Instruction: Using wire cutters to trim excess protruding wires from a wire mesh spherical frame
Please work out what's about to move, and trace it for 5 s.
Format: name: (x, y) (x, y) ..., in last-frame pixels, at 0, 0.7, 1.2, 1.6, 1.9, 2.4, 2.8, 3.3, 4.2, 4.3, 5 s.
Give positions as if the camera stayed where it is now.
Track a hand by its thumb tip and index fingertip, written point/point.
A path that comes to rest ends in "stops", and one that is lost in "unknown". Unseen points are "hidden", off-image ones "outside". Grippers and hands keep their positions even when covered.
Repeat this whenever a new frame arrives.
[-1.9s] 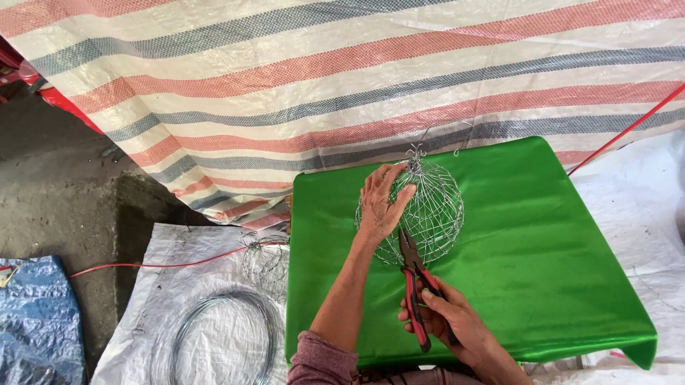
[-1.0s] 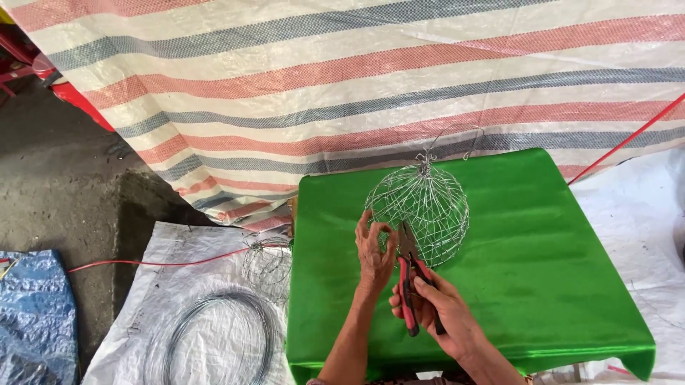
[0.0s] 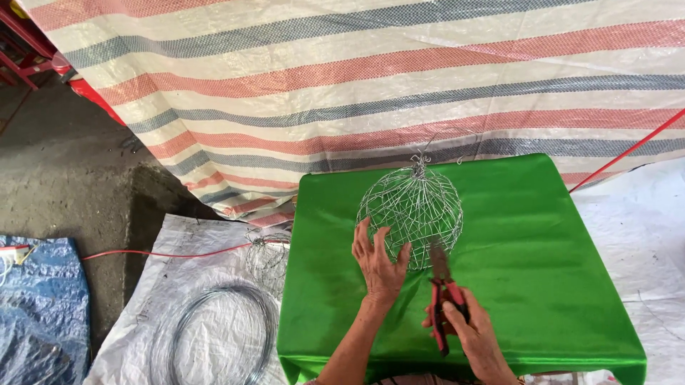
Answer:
silver wire mesh cage: (411, 218) (409, 220) (408, 220) (411, 226) (407, 228) (408, 248) (408, 241) (396, 232) (393, 223) (393, 226) (394, 236)
red and black wire cutters: (444, 289) (482, 255) (469, 256) (468, 260) stops
left hand: (406, 242)/(388, 229) (399, 242)/(384, 233) (403, 239)/(386, 237) (391, 226)/(380, 225) (365, 227)/(362, 226) (358, 243)/(360, 235) (347, 228)/(354, 212) (333, 209)/(352, 200) (398, 239)/(352, 206) (398, 238)/(352, 205) (408, 253)/(376, 214)
right hand: (445, 305)/(436, 293) (484, 266)/(484, 256) (481, 265)/(483, 248) (479, 267)/(483, 251) (478, 261)/(483, 243) (475, 260)/(472, 234) (455, 265)/(463, 238) (428, 267)/(449, 238) (422, 262)/(437, 243) (423, 263)/(438, 244) (420, 254)/(432, 227)

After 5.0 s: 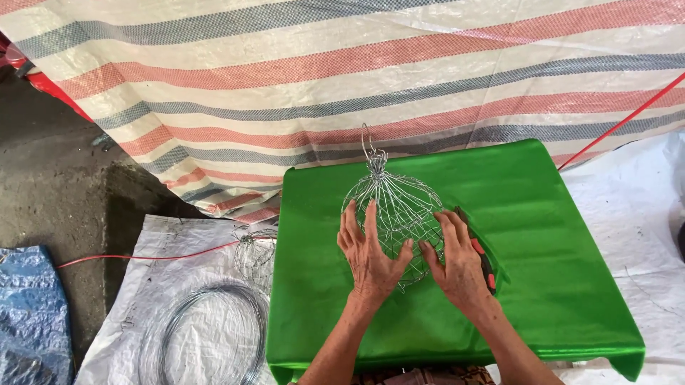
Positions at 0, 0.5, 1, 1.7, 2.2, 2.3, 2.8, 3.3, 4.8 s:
silver wire mesh cage: (393, 225) (393, 221) (389, 218) (396, 221) (396, 228) (396, 222) (395, 208) stops
left hand: (408, 242)/(372, 203) (401, 236)/(365, 195) (399, 232)/(362, 190) (404, 234)/(358, 194) (398, 239)/(372, 202) (392, 234)/(372, 197) (375, 219)/(371, 184) (418, 239)/(375, 186) (399, 243)/(366, 201)
right hand: (421, 243)/(433, 213) (420, 250)/(429, 211) (416, 248)/(430, 209) (423, 247)/(436, 208) (443, 224)/(440, 202) (444, 225)/(446, 200) (432, 232)/(464, 204) (417, 234)/(437, 199) (409, 242)/(436, 206)

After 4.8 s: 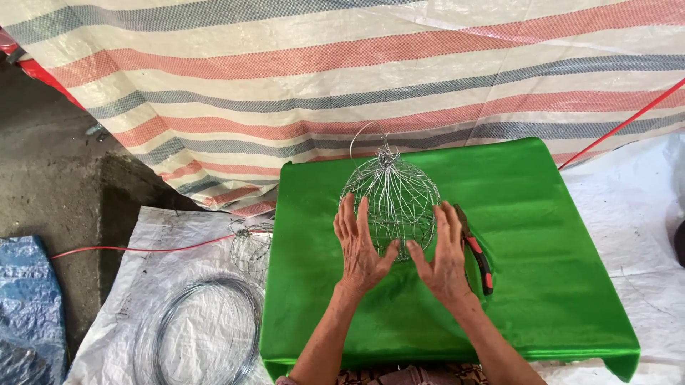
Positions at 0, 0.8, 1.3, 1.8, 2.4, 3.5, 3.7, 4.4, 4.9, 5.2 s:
left hand: (397, 241)/(364, 198) (395, 245)/(363, 202) (399, 238)/(366, 200) (399, 239)/(366, 201) (398, 237)/(365, 203) (399, 229)/(361, 197) (388, 223)/(353, 188) (367, 214)/(345, 171) (332, 181)/(342, 166) (333, 179)/(346, 174)
right hand: (407, 240)/(435, 204) (401, 240)/(428, 206) (399, 212)/(414, 182) (402, 212)/(415, 183) (407, 215)/(412, 183) (434, 186)/(427, 178) (444, 187)/(435, 177) (472, 201)/(472, 182) (438, 222)/(435, 191) (442, 208)/(433, 183)

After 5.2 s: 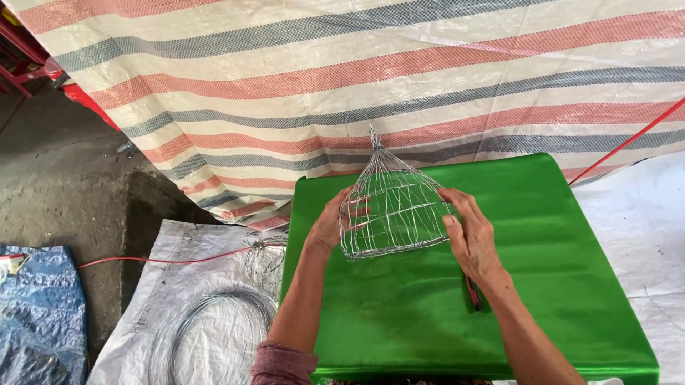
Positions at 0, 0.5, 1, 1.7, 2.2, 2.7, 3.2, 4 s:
silver wire mesh cage: (393, 209) (402, 203) (406, 203) (401, 200) (403, 201) (398, 201) (402, 202) (414, 211)
left hand: (344, 191)/(357, 186) (398, 235)/(388, 197) (402, 208)/(378, 198) (403, 202)/(380, 201) (406, 203)/(383, 203) (400, 202)/(383, 205) (401, 206)/(395, 197) (396, 213)/(374, 190)
right hand: (448, 217)/(439, 194) (454, 193)/(444, 177) (430, 207)/(441, 175) (427, 189)/(432, 175) (428, 193)/(435, 179) (413, 202)/(430, 177) (410, 204)/(420, 175) (404, 203)/(407, 182)

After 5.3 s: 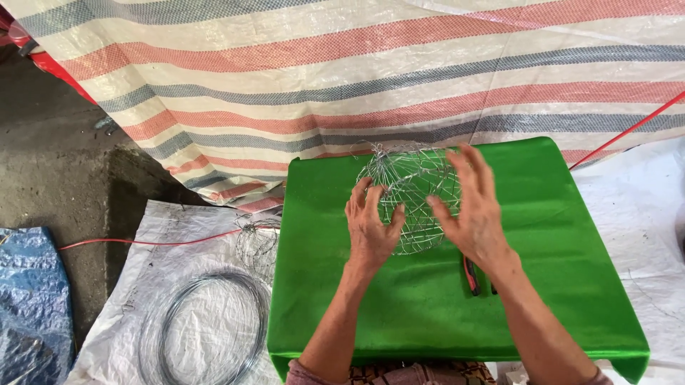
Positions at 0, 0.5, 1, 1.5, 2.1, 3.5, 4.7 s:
right hand: (431, 192)/(446, 152) (416, 216)/(416, 199) (419, 213)/(419, 202) (449, 217)/(445, 204) (438, 215)/(441, 201) (454, 212)/(461, 200) (420, 222)/(408, 218)

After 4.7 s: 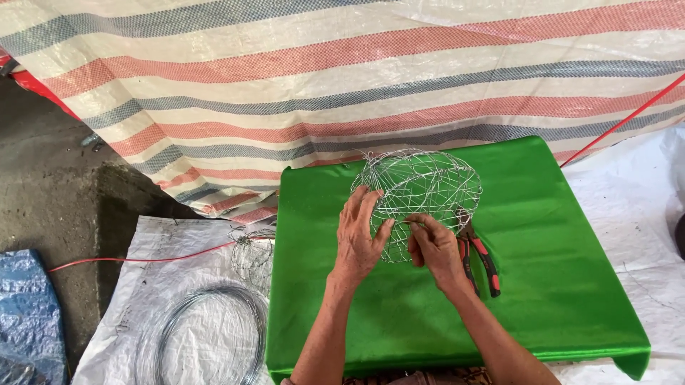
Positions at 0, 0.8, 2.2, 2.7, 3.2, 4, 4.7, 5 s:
left hand: (390, 219)/(382, 193) (389, 221)/(379, 197) (393, 229)/(357, 199) (390, 232)/(358, 196) (404, 223)/(376, 191) (405, 224)/(375, 195) (403, 230)/(376, 203) (397, 234)/(368, 207)
right hand: (415, 226)/(403, 223) (445, 233)/(437, 223) (428, 231)/(427, 221) (428, 243)/(428, 229) (419, 236)/(428, 226) (419, 240)/(416, 239) (428, 223)/(424, 224) (455, 223)/(449, 224)

